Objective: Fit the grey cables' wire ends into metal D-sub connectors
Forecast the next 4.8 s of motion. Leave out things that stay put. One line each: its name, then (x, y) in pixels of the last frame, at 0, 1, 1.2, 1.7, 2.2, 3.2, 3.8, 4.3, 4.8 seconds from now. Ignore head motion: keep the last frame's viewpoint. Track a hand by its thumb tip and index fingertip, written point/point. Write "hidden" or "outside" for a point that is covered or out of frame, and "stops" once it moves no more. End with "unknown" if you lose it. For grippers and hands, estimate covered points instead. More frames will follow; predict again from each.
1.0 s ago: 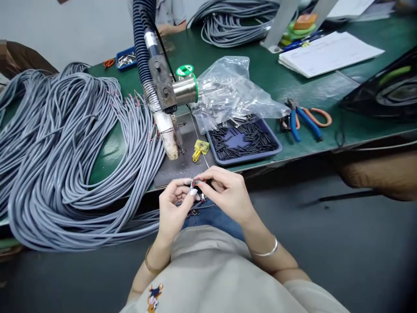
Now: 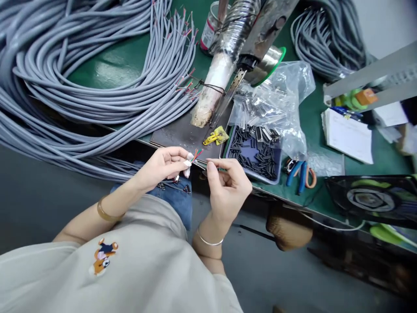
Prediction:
grey cable with coloured wire ends: (186, 160) (185, 167) (186, 167) (187, 164) (184, 167) (187, 164) (186, 163) (183, 167) (183, 168)
right hand: (210, 162)/(206, 164) (203, 162)/(204, 167) (203, 163)/(204, 168) (202, 162)/(200, 165) (202, 163)/(200, 166) (197, 164)/(197, 167) (198, 167)/(196, 169) (196, 166)/(195, 170) (198, 166)/(197, 172)

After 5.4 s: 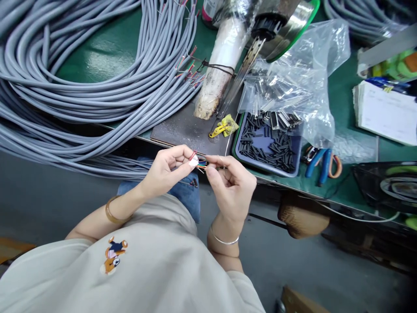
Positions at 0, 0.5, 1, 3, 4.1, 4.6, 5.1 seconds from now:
grey cable with coloured wire ends: (188, 161) (188, 160) (185, 156) (181, 156) (193, 152) (194, 144) (194, 140)
metal D-sub connector: hidden hidden hidden hidden (219, 152) (215, 142) (214, 138)
strand of solder wire: (228, 146) (241, 148) (241, 155) hidden (235, 123) stops
left hand: (203, 165)/(191, 167) (200, 161)/(190, 166) (201, 158)/(189, 163) (195, 153)/(184, 156) (208, 153)/(198, 156) (207, 145)/(201, 149) (206, 141)/(202, 144)
right hand: (207, 165)/(205, 159) (243, 162)/(235, 166) (233, 175)/(233, 176) unknown

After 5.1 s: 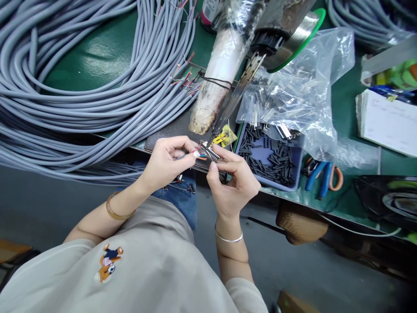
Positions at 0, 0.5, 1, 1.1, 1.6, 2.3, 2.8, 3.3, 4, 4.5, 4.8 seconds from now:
left hand: (201, 156)/(196, 159) (200, 157)/(195, 160) (199, 156)/(194, 160) (200, 157)/(194, 160) (200, 156)/(195, 160) (199, 156)/(197, 160) (198, 159)/(195, 163) (200, 164)/(196, 166) (198, 166)/(193, 167) (198, 158)/(193, 161) (199, 156)/(196, 159)
right hand: (211, 163)/(210, 169) (210, 165)/(211, 171) (208, 164)/(211, 169) (208, 164)/(211, 169) (209, 163)/(211, 167) (208, 159)/(210, 164) (206, 165)/(208, 169) (214, 167)/(215, 168) (211, 172)/(211, 174) (210, 169)/(211, 172) (211, 166)/(212, 170)

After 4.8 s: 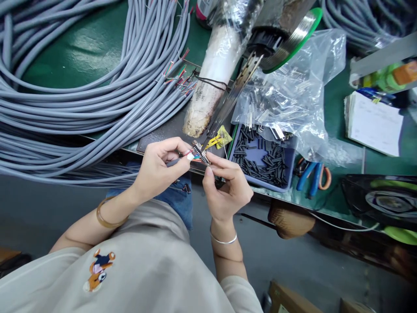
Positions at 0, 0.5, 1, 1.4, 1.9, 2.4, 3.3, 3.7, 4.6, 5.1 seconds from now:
grey cable with coloured wire ends: (181, 159) (181, 157) (182, 160) (181, 157) (182, 158) (176, 170) (180, 165) (181, 165) (182, 156) (180, 155)
metal D-sub connector: (201, 153) (203, 152) (201, 154) (201, 152) (201, 155) (198, 163) (199, 161) (199, 158) (201, 151) (202, 149)
strand of solder wire: (225, 150) (225, 150) (225, 150) (225, 150) (225, 150) (232, 155) (240, 166) (219, 150) stops
left hand: (194, 159)/(190, 162) (195, 157)/(191, 160) (196, 162)/(188, 162) (195, 157)/(189, 160) (197, 159)/(188, 161) (188, 176)/(190, 168) (197, 168)/(184, 166) (198, 167)/(187, 168) (199, 159)/(188, 159) (199, 155)/(187, 156)
right hand: (206, 169)/(207, 173) (205, 166)/(206, 170) (205, 168)/(207, 174) (204, 164)/(206, 169) (201, 169)/(202, 173) (232, 181)/(237, 176) (240, 190)/(261, 185) (204, 171)/(205, 175) (205, 165)/(207, 173) (203, 161)/(205, 167)

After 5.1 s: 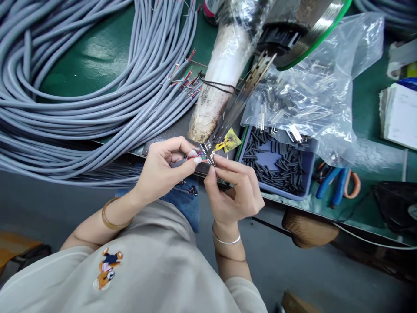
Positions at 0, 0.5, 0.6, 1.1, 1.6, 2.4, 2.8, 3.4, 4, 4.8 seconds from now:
grey cable with coloured wire ends: (184, 161) (184, 166) (184, 166) (184, 162) (186, 163) (183, 160) (185, 166) (175, 181) (180, 175) (180, 178)
metal D-sub connector: (208, 155) (205, 157) (204, 157) (206, 154) (204, 155) (204, 151) (206, 159) (204, 177) (202, 172) (203, 170)
left hand: (204, 160)/(192, 162) (204, 170)/(192, 166) (204, 170)/(191, 166) (206, 163)/(192, 164) (207, 170)/(191, 165) (199, 160)/(193, 163) (200, 168)/(192, 172) (191, 176)/(186, 169) (198, 182)/(187, 180) (198, 182)/(191, 182)
right hand: (209, 167)/(211, 173) (210, 169)/(212, 175) (209, 168)/(211, 174) (207, 166)/(209, 172) (209, 168)/(210, 175) (205, 164)/(206, 167) (214, 172)/(216, 175) (200, 187)/(200, 195) (217, 190)/(217, 193) (201, 181)/(202, 188)

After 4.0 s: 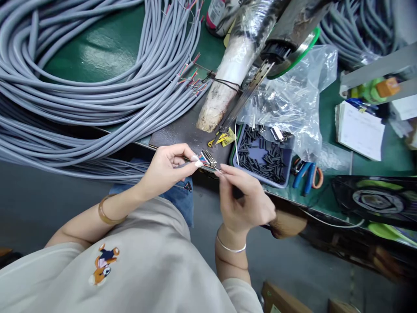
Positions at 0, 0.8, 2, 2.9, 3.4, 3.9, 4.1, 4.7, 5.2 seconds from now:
grey cable with coloured wire ends: (189, 162) (188, 165) (191, 151) (191, 153) (192, 150) (191, 160) (190, 166) (187, 170) (202, 226)
metal D-sub connector: (209, 159) (209, 157) (211, 144) (211, 144) (213, 143) (214, 153) (216, 160) (214, 168) (209, 168)
left hand: (206, 168)/(194, 167) (206, 168)/(199, 168) (203, 151)/(197, 153) (202, 154)/(200, 157) (203, 152)/(201, 157) (203, 161)/(203, 165) (202, 169)/(203, 166) (200, 175)/(194, 171) (202, 226)/(199, 237)
right hand: (222, 174)/(225, 174) (206, 168)/(208, 173) (212, 157)/(213, 162) (210, 157)/(212, 164) (210, 154)/(212, 157) (217, 158)/(218, 162) (218, 162)/(221, 170) (215, 170)/(217, 177) (274, 154)/(268, 159)

